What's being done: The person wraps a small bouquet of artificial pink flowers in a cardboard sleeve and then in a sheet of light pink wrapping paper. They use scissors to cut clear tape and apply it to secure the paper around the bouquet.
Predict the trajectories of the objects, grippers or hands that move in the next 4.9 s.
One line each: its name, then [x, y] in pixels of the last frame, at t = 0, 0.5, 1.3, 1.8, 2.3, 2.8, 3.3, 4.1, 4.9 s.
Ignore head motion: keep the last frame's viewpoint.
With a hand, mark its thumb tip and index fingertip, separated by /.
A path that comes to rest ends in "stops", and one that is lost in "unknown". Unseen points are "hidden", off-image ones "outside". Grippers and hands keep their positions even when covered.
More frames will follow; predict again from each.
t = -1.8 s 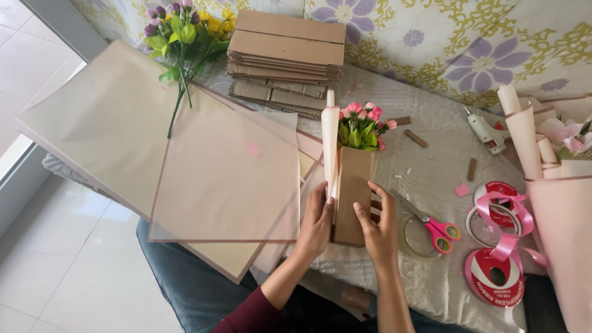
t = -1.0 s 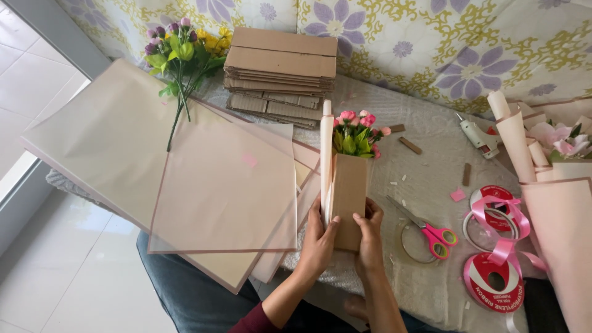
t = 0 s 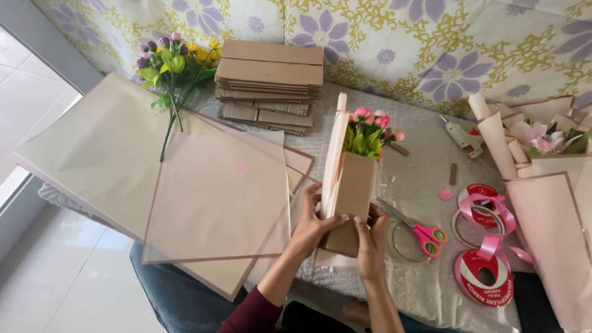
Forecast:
pink-handled scissors: [413, 226] [413, 226] [416, 224] [437, 220] [467, 215] [461, 239] [463, 243] [449, 251] [433, 224]
roll of clear tape: [408, 242] [408, 242] [402, 238] [432, 231] [424, 223] [426, 217] [431, 214] [425, 221] [421, 229]
left hand: [345, 215]/[323, 184] [352, 211]/[330, 195] [407, 272]/[408, 225] [436, 258]/[440, 199] [418, 256]/[428, 196] [409, 246]/[419, 192] [409, 229]/[420, 233] [414, 231]/[422, 240] [353, 219]/[317, 190]
right hand: [360, 217]/[365, 207] [362, 208]/[365, 201] [424, 244]/[430, 234] [434, 238]/[432, 216] [422, 246]/[438, 210] [406, 253]/[419, 205] [405, 242]/[452, 219] [401, 246]/[419, 229] [411, 245]/[447, 220]

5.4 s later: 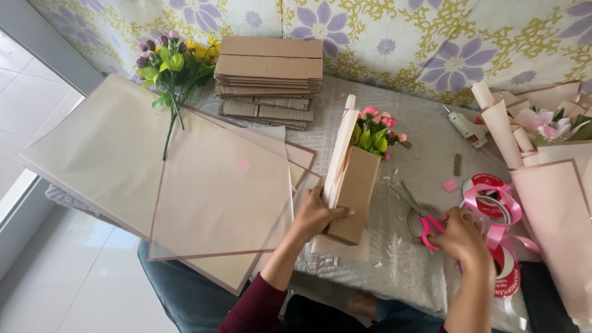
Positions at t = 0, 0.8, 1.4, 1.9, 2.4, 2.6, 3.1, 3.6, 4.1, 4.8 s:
pink flower bouquet in cardboard sleeve: [360, 176] [373, 183] [354, 175] [357, 172] [364, 161] stops
pink-handled scissors: [422, 214] [450, 220] stops
translucent light pink square paper sheet: [225, 191] [225, 191] [225, 191] [225, 191] [222, 190] [229, 193] [247, 196] [259, 201] [262, 196] [267, 188]
left hand: [353, 213]/[332, 201] [348, 245]/[344, 178] [352, 207]/[332, 192] [351, 210]/[322, 187] [296, 254]/[273, 186] [278, 259]/[287, 219] [267, 212]/[258, 193] [235, 185]/[194, 175] [238, 182]/[202, 170] [225, 196]/[227, 182]
right hand: [422, 239]/[443, 223] [391, 240]/[404, 195] [362, 217]/[373, 201] [361, 215]/[365, 198] [370, 202]/[393, 186] [322, 210]/[328, 190] [299, 229]/[302, 236] [282, 241]/[290, 225] [294, 228]/[304, 200] [317, 220]/[320, 193]

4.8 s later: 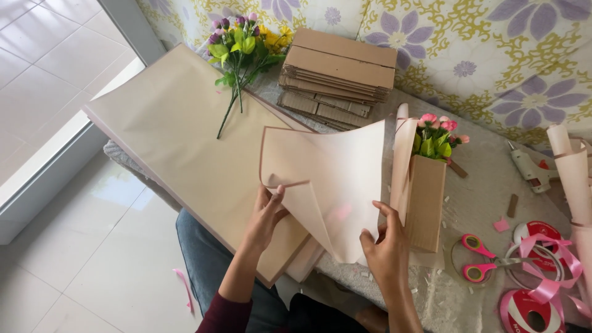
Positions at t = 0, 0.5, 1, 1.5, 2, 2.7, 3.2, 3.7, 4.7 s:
translucent light pink square paper sheet: [326, 190] [316, 195] [310, 187] [309, 187] [320, 193] [315, 198] [324, 203] [330, 204] [341, 205]
left hand: [281, 188]/[280, 173] [249, 209]/[258, 184] [248, 169]/[239, 179] [236, 179]/[238, 190] [241, 181]/[247, 173] [258, 201]/[260, 191] [328, 232]/[343, 216] [323, 227]/[326, 200] [330, 219]/[327, 192]
right hand: [364, 231]/[374, 206] [377, 248]/[361, 213] [362, 224]/[356, 226] [378, 224]/[369, 220] [376, 238]/[373, 251] [367, 235]/[346, 214] [336, 234]/[341, 201] [335, 233]/[332, 215] [352, 232]/[346, 214]

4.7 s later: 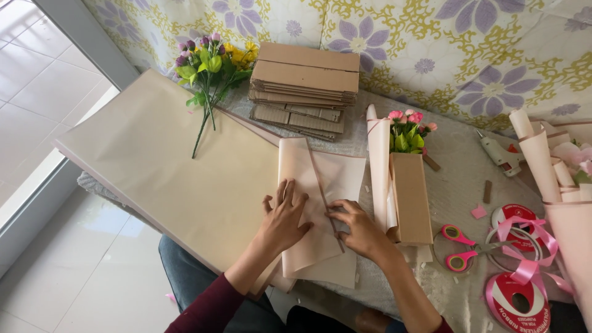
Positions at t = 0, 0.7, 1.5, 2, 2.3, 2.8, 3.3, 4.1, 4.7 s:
pink-handled scissors: [479, 249] [471, 247] [491, 263] [555, 271] [489, 237] [391, 216] [390, 218] [382, 208] [429, 207]
roll of clear tape: [453, 249] [453, 249] [458, 256] [484, 256] [412, 215] [364, 199] [364, 205] [350, 210] [344, 259]
translucent light pink square paper sheet: [320, 211] [318, 210] [288, 207] stops
left hand: [312, 226]/[306, 200] [314, 224]/[317, 202] [445, 287]/[466, 261] [479, 292]/[481, 231] [410, 249]/[407, 185] [351, 224]/[354, 188] [346, 205]/[350, 204] [341, 202]/[343, 204] [358, 261]/[357, 229]
right hand: [335, 236]/[326, 219] [449, 250]/[453, 233] [486, 277]/[486, 272] [529, 287]/[531, 271] [456, 277]/[463, 224] [341, 236]/[379, 200] [347, 232]/[383, 204] [341, 209]/[362, 202] [375, 208]/[402, 205]

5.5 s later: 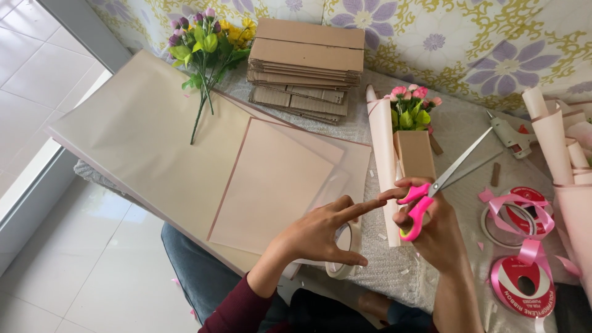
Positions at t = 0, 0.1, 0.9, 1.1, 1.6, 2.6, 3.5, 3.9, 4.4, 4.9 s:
pink-handled scissors: [432, 191] [419, 198] [398, 247] [437, 219] [491, 211] [452, 221] stops
roll of clear tape: [344, 250] [342, 252] [355, 237] [400, 221] [450, 230] stops
translucent light pink square paper sheet: [290, 191] [290, 191] [290, 191] [290, 191] [290, 191] [290, 191] [313, 200] [306, 199] [308, 193] [312, 193]
left hand: [366, 266]/[382, 199] [364, 265]/[382, 201] [369, 256]/[374, 175] [408, 247]/[375, 167] [419, 235]/[418, 184] [357, 236]/[364, 190] [251, 220]/[241, 211] [257, 214]/[246, 199] [302, 177]/[294, 165] [303, 199]/[297, 170]
right hand: [393, 212]/[399, 190] [390, 232]/[405, 224] [405, 275]/[396, 265] [417, 238]/[411, 233] [476, 225]/[493, 218] [396, 216]/[387, 211] [308, 228]/[311, 175] [294, 227]/[301, 170] [304, 201]/[337, 158] [321, 206]/[340, 154]

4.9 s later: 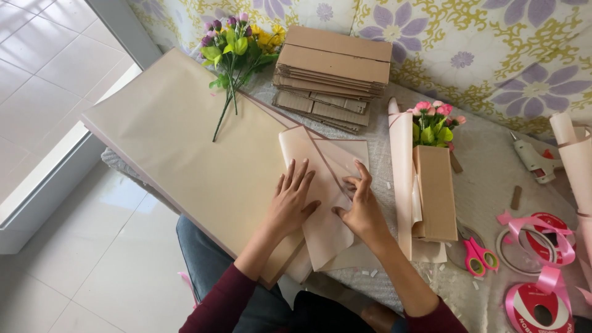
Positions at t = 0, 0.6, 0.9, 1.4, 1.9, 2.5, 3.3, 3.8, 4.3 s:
translucent light pink square paper sheet: [326, 199] [319, 206] stops
left hand: [317, 204]/[313, 175] [298, 211]/[303, 182] [289, 209]/[301, 186] [319, 229]/[312, 193] [322, 230]/[315, 195] [322, 229]/[316, 194] [321, 230]/[315, 193] [321, 228]/[319, 192] [320, 229]/[320, 195]
right hand: [334, 213]/[358, 163] [324, 229]/[340, 173] [319, 230]/[333, 177] [337, 196]/[338, 180] [327, 200]/[327, 194] [327, 203]/[325, 192] [331, 206]/[333, 180] [329, 202]/[334, 180] [327, 198]/[334, 183]

